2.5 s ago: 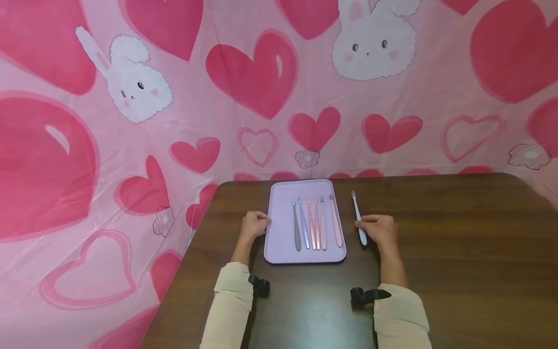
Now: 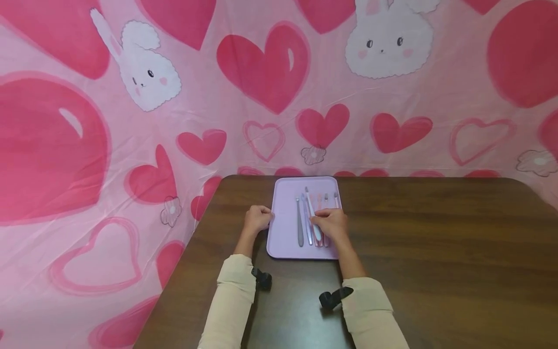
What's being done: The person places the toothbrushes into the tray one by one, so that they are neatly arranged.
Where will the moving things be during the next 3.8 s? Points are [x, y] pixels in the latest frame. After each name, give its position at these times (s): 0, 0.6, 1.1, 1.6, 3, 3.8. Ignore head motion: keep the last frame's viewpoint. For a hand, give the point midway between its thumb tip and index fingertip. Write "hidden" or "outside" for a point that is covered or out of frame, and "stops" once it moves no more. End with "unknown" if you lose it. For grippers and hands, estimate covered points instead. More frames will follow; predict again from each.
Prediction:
light blue toothbrush: [312, 213] [304, 215] [297, 217] [294, 217] [290, 224] [290, 224]
right hand: [313, 218] [304, 219] [297, 219] [294, 221] [311, 212] [346, 220]

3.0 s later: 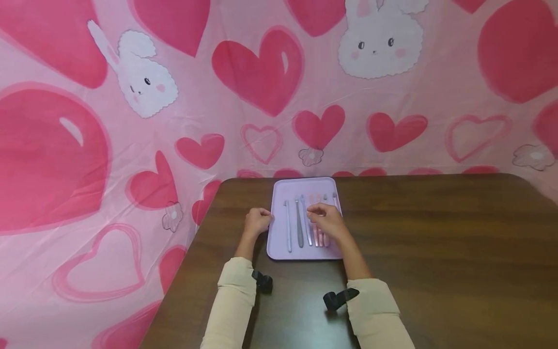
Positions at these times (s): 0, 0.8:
right hand: [309, 214] [344, 220]

